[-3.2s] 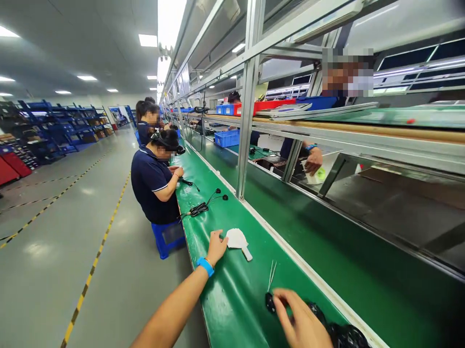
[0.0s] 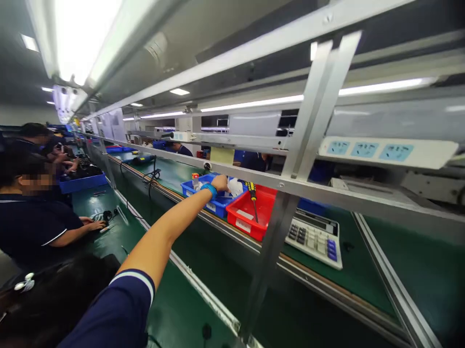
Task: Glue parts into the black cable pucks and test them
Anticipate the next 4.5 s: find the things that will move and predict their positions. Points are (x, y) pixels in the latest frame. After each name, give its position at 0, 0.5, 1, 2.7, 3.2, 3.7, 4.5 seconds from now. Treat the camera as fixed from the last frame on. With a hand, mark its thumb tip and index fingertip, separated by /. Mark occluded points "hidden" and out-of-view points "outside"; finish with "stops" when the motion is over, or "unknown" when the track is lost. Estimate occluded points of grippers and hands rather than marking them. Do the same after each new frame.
white tissue: hidden outside outside (213, 230) (248, 207) stops
left hand: (234, 174)/(230, 174) (193, 205)/(192, 205) outside (216, 229)/(219, 218) (237, 218)/(238, 214) outside outside

